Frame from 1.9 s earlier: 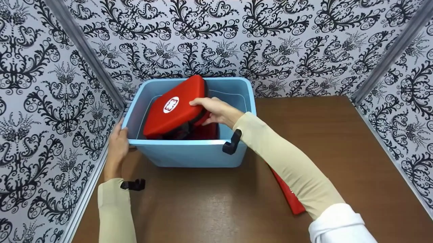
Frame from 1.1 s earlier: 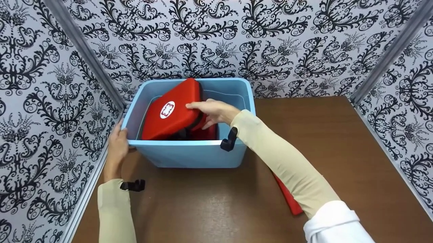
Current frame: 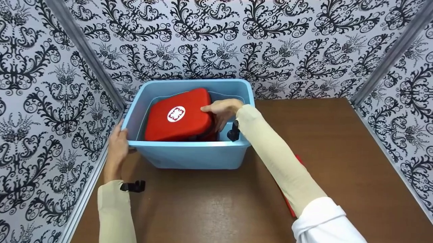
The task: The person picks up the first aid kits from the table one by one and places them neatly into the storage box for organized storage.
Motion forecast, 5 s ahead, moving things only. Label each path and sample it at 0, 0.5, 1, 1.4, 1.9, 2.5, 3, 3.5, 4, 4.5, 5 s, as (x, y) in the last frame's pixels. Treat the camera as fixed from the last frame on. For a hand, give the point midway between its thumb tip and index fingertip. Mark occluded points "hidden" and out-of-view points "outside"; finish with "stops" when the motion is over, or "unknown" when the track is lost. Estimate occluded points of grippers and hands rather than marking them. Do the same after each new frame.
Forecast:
right hand: (204, 114) (208, 119) (212, 122) (213, 123) (216, 118) (224, 102) (237, 107) (256, 122) (276, 131) (288, 150) (295, 165)

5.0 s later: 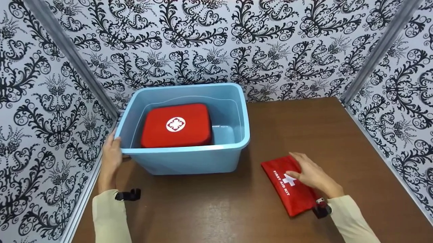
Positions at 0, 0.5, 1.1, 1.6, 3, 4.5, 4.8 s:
flat red FIRST AID KIT zipper pouch: (291, 184) (291, 184) (289, 184) (287, 184) (284, 169) (289, 133) (281, 130)
right hand: (289, 165) (299, 174) (301, 184) (301, 183) (307, 165) (318, 130) (312, 127)

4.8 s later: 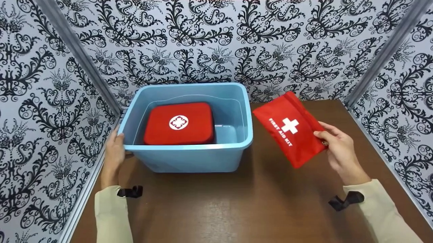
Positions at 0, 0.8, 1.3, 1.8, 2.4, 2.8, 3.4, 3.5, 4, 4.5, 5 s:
flat red FIRST AID KIT zipper pouch: (291, 129) (260, 123) (239, 121) (218, 119) (194, 121) (185, 122) (177, 121) stops
right hand: (316, 128) (284, 120) (265, 114) (241, 109) (218, 109) (205, 108) (198, 107) (200, 108) (203, 109) (202, 111) (205, 113)

